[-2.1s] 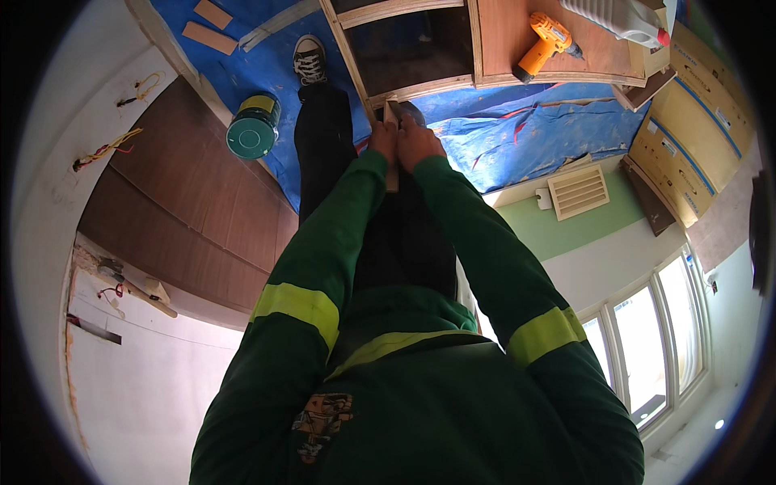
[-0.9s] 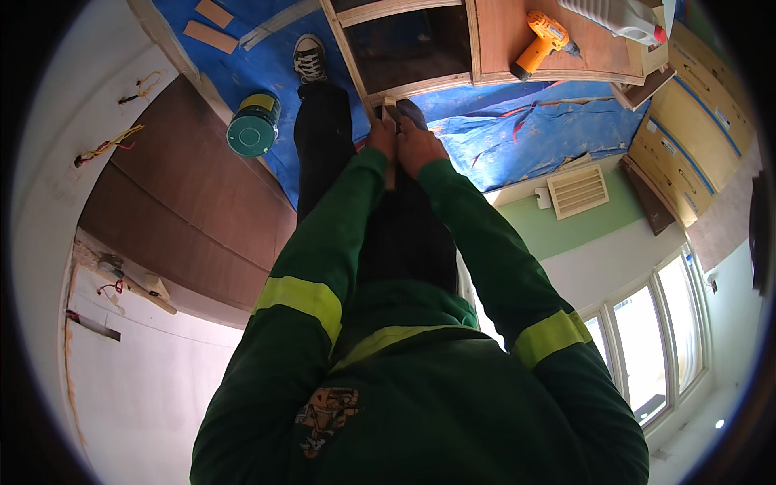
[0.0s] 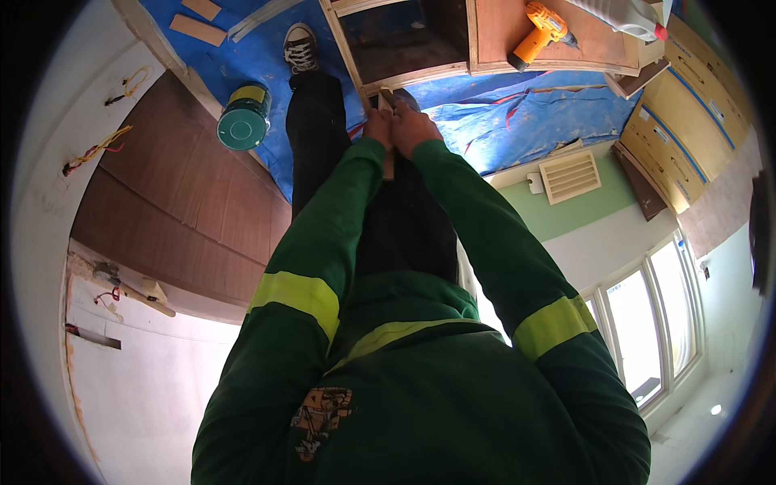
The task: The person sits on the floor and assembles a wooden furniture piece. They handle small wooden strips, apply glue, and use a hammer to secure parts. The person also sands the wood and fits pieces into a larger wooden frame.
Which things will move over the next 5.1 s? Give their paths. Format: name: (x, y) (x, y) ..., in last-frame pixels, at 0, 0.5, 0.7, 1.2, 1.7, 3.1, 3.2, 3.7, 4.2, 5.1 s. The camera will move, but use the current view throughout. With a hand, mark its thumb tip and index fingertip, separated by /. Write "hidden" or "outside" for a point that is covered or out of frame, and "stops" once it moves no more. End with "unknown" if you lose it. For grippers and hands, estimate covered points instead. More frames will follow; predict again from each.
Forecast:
left hand: (390, 126)/(386, 116) (391, 125)/(384, 113) (391, 127)/(380, 113) (388, 122)/(380, 110) (392, 124)/(381, 112) (368, 103)/(385, 105) (370, 105)/(388, 107) (378, 101)/(392, 107) (381, 98)/(386, 104) (389, 106)/(384, 107)

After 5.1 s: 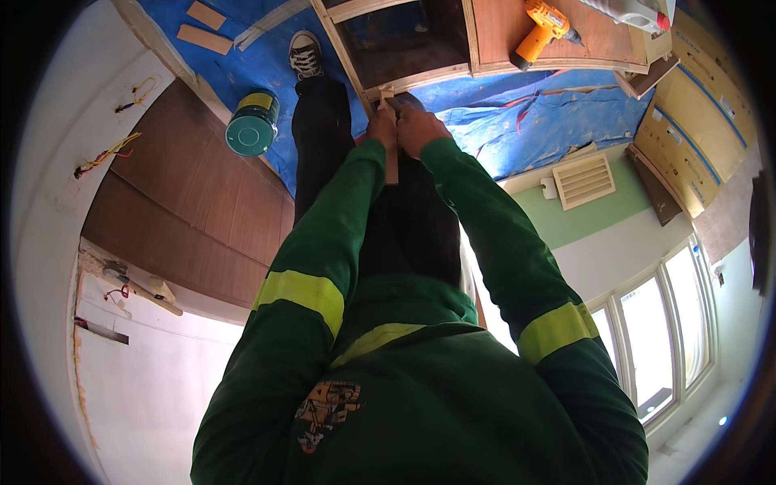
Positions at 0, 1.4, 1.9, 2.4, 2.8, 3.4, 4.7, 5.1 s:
long wooden strip: (390, 142) (369, 138) (235, 212) (248, 317) (204, 329) (114, 343) (101, 314) (99, 312)
wood-handled chisel: (399, 116) (454, 111) (505, 190) (441, 128) (510, 169) (407, 169) (334, 210) (334, 227)
left hand: (394, 112)/(389, 113) (371, 99)/(380, 113) (297, 192)/(272, 116) (261, 311)/(223, 274) (188, 335)/(184, 318) (117, 336)/(109, 343) (99, 303)/(84, 309) (97, 303)/(83, 306)
right hand: (404, 121)/(405, 110) (449, 112)/(449, 114) (469, 178)/(459, 122) (438, 126)/(435, 100) (491, 169)/(493, 174) (382, 177)/(390, 157) (327, 229)/(332, 207) (319, 237)/(323, 214)

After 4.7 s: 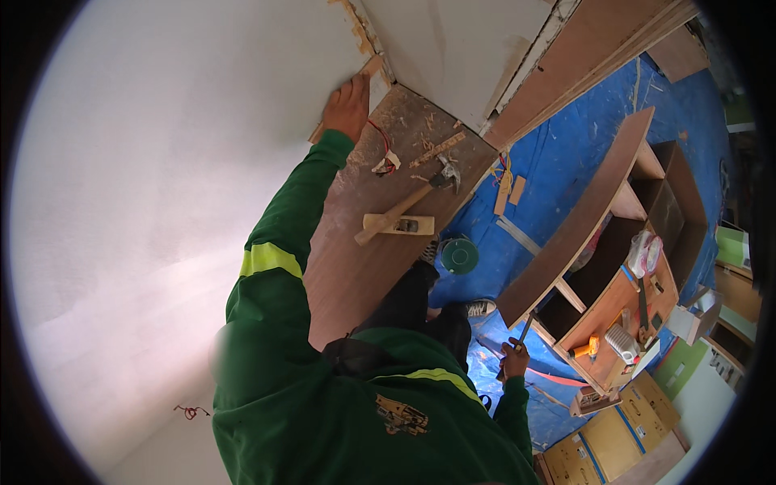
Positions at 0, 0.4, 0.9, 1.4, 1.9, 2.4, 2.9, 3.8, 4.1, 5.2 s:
wood-handled chisel: (519, 341) (523, 346) (506, 344) (354, 264) (314, 256) hidden hidden hidden hidden hidden
claw hammer: (406, 204) (406, 204) (406, 204) (406, 204) (412, 207) (430, 206) (368, 127) (369, 129) (376, 124) (459, 324)
left hand: (356, 102)/(364, 73) (354, 96)/(363, 72) (383, 176)/(374, 151) (347, 252)/(360, 257) (319, 264)/(311, 253) (323, 162)/(348, 168) (342, 121)/(354, 122) (331, 128)/(343, 130) (336, 126)/(349, 128) (367, 200)/(359, 194)
right hand: (504, 345)/(509, 339) (511, 344)/(516, 338) (494, 336)/(500, 334) (372, 275)/(373, 253) (427, 183)/(428, 198) (449, 168)/(443, 175) (379, 98)/(372, 103) (373, 98)/(371, 104) (381, 98)/(380, 99) (469, 304)/(467, 309)

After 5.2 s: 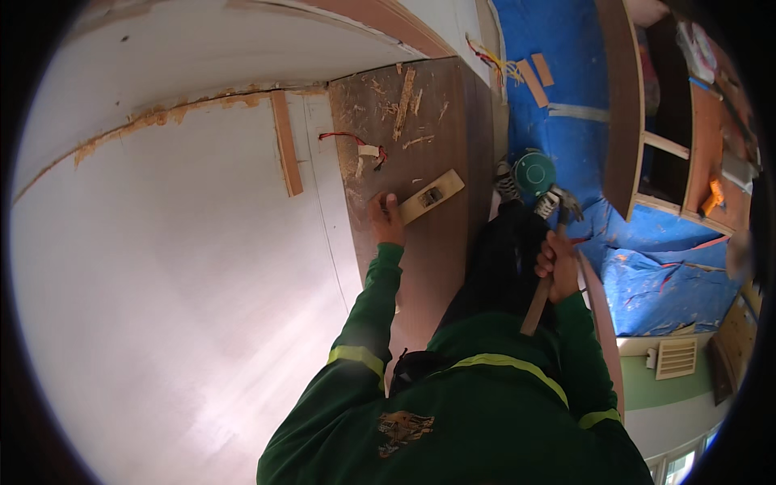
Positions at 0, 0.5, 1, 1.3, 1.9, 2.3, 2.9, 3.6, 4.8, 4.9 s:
long wooden strip: (286, 142) (286, 142) (267, 142) (264, 143) (275, 146) (282, 153) (312, 133) (351, 183) (331, 308) (334, 306)
claw hammer: (549, 264) (541, 286) (546, 279) (545, 274) (540, 284) (571, 277) (468, 168) (440, 170) stops
wooden hand plane: (430, 196) (430, 196) (430, 196) (430, 196) (430, 196) (430, 196) (430, 196) (430, 196) (403, 221) (402, 225)
left hand: (390, 197)/(384, 194) (371, 195)/(358, 193) (282, 171)/(263, 150) (281, 175)/(264, 155) (310, 220)/(292, 213) (285, 195)/(312, 182) (318, 172)/(330, 162) (376, 230)/(358, 219) (337, 320)/(349, 304) (336, 319)/(350, 304)
right hand: (550, 234)/(552, 240) (541, 266)/(541, 272) (545, 266)/(543, 263) (545, 263)/(541, 262) (542, 261)/(542, 266) (571, 252)/(570, 258) (453, 158)/(465, 154) (433, 128)/(446, 131) (405, 229)/(398, 215) (400, 237)/(393, 221)

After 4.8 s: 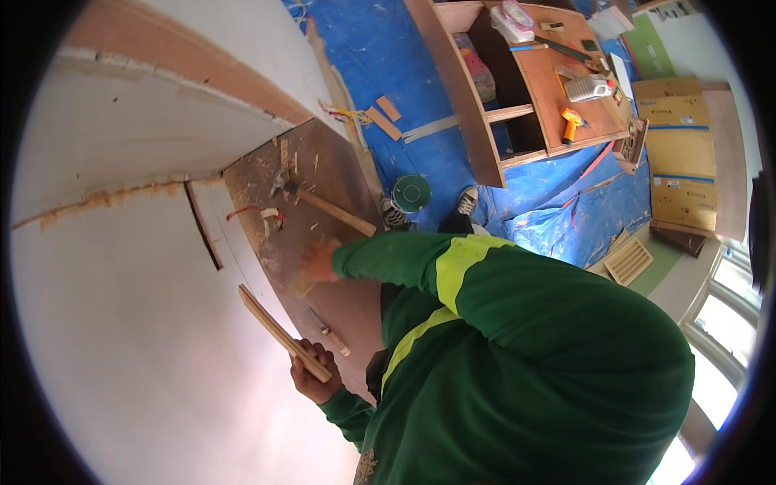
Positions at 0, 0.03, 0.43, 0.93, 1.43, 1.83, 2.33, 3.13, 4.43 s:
long wooden strip: (283, 336) (284, 331) (351, 210) (517, 185) (502, 187) (481, 192) (481, 194) (483, 189) (484, 186)
wooden hand plane: (314, 270) (314, 273) (393, 219) (549, 193) (525, 213) (511, 211) (502, 215) (500, 194) (493, 190)
left hand: (294, 357)/(298, 341) (292, 355)/(298, 338) (339, 237)/(348, 235) (508, 184)/(504, 187) (498, 178)/(496, 182) (473, 194)/(470, 194) (476, 192)/(470, 194) (485, 185)/(480, 184) (489, 179)/(484, 182)
right hand: (319, 276)/(308, 266) (317, 283)/(305, 273) (387, 218)/(377, 215) (559, 188)/(543, 189) (533, 207)/(520, 210) (519, 206)/(503, 209) (510, 211)/(494, 214) (509, 193)/(499, 194) (500, 188)/(492, 192)

